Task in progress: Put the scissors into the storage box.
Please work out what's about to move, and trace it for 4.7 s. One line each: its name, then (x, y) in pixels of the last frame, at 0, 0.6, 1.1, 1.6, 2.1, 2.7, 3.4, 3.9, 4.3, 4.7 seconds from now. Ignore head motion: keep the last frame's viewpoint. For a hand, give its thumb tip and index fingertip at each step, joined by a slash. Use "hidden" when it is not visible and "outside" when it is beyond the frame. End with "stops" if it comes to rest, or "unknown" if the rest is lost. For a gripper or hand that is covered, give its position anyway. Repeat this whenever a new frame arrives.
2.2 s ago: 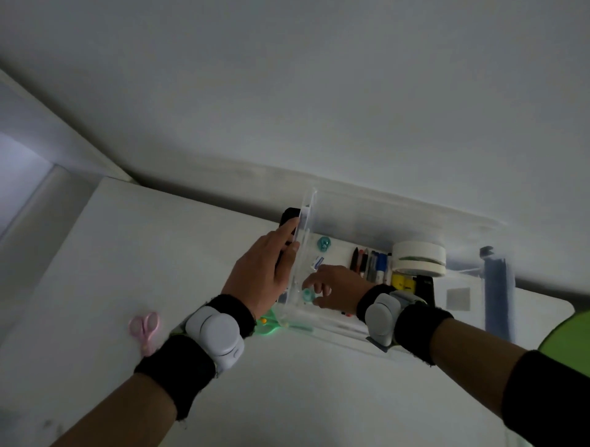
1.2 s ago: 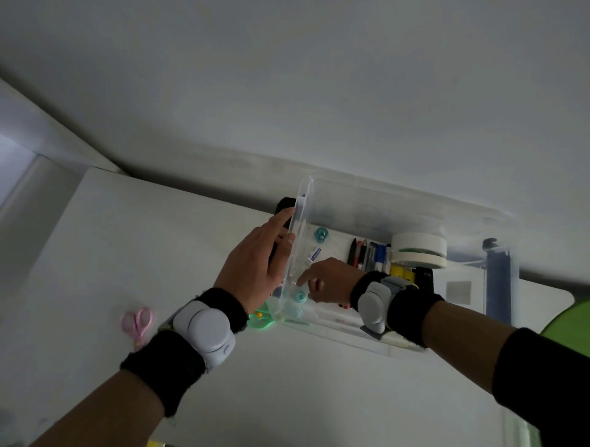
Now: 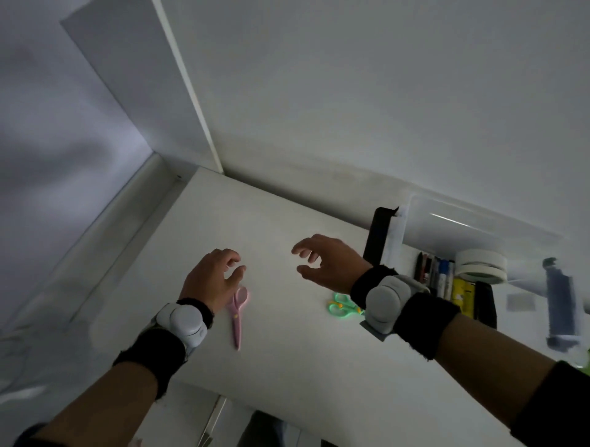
pink scissors: (238, 312) (237, 312) (242, 306) (264, 276) (354, 225) (449, 243) (421, 269) (402, 282) stops
left hand: (243, 268)/(239, 263) (247, 315)/(224, 307) (234, 310)/(229, 308) (253, 273)/(251, 272) (347, 220)/(352, 213) (453, 240)/(459, 234) (424, 262)/(422, 254) (404, 273)/(397, 265) (410, 273)/(399, 270) (411, 274)/(401, 269)
right hand: (298, 266)/(293, 253) (244, 293)/(228, 287) (246, 297)/(239, 293) (269, 270)/(267, 267) (364, 234)/(366, 213) (457, 257)/(465, 251) (437, 271)/(434, 275) (418, 282)/(415, 288) (414, 285)/(412, 288) (416, 285)/(425, 287)

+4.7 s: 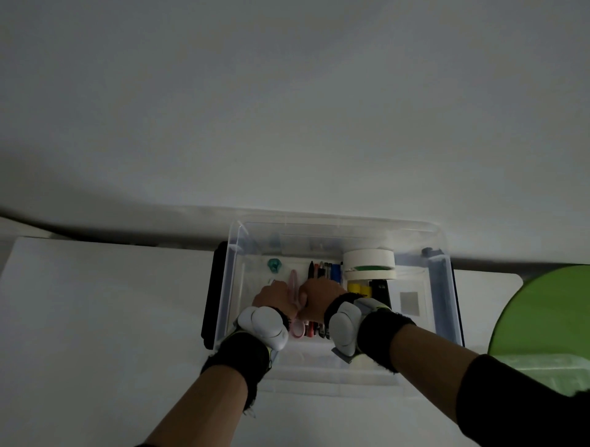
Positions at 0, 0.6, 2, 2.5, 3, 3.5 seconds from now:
pink scissors: (295, 306) (294, 308) (282, 322) stops
green scissors: (247, 357) (247, 357) (247, 357) (239, 357) (242, 361) (220, 373)
left hand: (291, 301)/(284, 293) (286, 302)/(282, 293) (174, 391)/(177, 387) (219, 383)/(224, 342) (216, 379)/(230, 341) (184, 396)/(208, 354)
right hand: (302, 311)/(310, 311) (309, 304)/(301, 306) (203, 423)/(213, 416) (247, 388)/(247, 353) (252, 377)/(251, 362) (223, 408)/(225, 386)

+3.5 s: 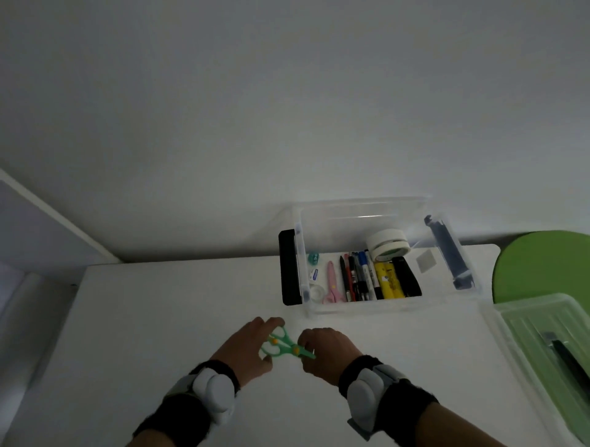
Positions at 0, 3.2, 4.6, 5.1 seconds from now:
green scissors: (289, 347) (329, 284) stops
left hand: (270, 355)/(283, 318) (331, 265)/(325, 262) (321, 241)/(311, 218) (312, 242)/(292, 222)
right hand: (306, 357)/(300, 345) (345, 273)/(338, 264) (428, 224)/(423, 233) (444, 242)/(454, 221)

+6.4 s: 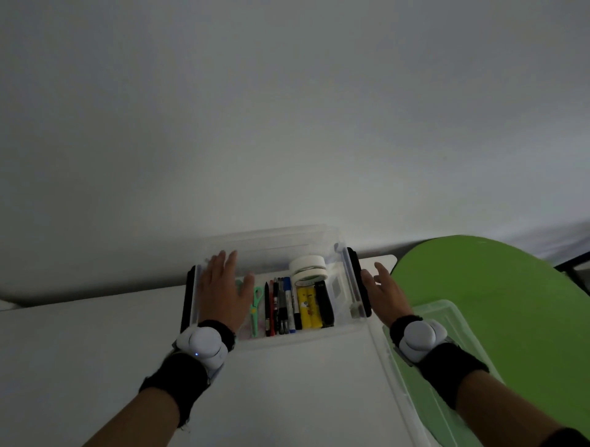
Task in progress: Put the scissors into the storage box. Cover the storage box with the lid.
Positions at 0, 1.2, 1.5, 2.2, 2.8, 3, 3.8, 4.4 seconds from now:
clear lid with black handle: (447, 378) (455, 382) (452, 383) (521, 360) (446, 283) (376, 271) (278, 275) (278, 278)
left hand: (249, 274)/(233, 253) (443, 369)/(460, 360) (445, 370)/(459, 368) (508, 354)/(514, 342) (430, 281)/(437, 269) (361, 272)/(369, 259) (263, 277)/(270, 262) (264, 301)/(269, 283)
right hand: (362, 272)/(373, 263) (459, 395)/(463, 385) (457, 393)/(460, 387) (528, 372)/(530, 356) (460, 293)/(445, 274) (390, 278)/(377, 261) (289, 279)/(280, 267) (288, 280)/(279, 270)

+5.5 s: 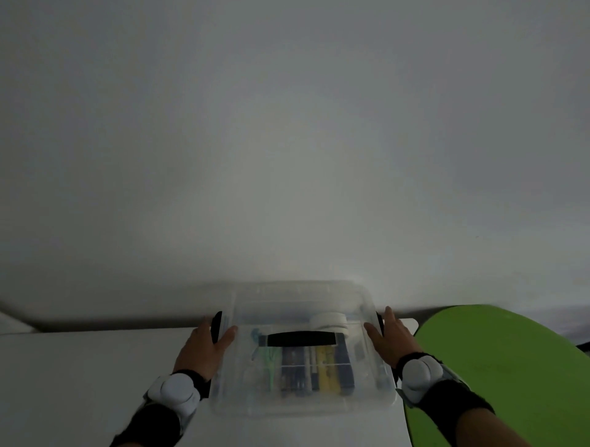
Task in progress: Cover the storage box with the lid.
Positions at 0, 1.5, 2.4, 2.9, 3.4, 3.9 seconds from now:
clear plastic storage box: (301, 359) (301, 354) (308, 358) (356, 355) (400, 352) (413, 343)
clear lid with black handle: (301, 339) (301, 339) (312, 344) (364, 340) (414, 335) (427, 326)
left hand: (235, 327)/(211, 324) (231, 326)/(216, 316) (240, 332)/(225, 328) (294, 327)/(280, 325) (348, 322)/(333, 322) (365, 312)/(353, 315)
right hand: (366, 323)/(389, 308) (372, 331)/(376, 329) (382, 329)/(389, 329) (434, 326)/(440, 324) (478, 321)/(482, 320) (486, 311)/(489, 310)

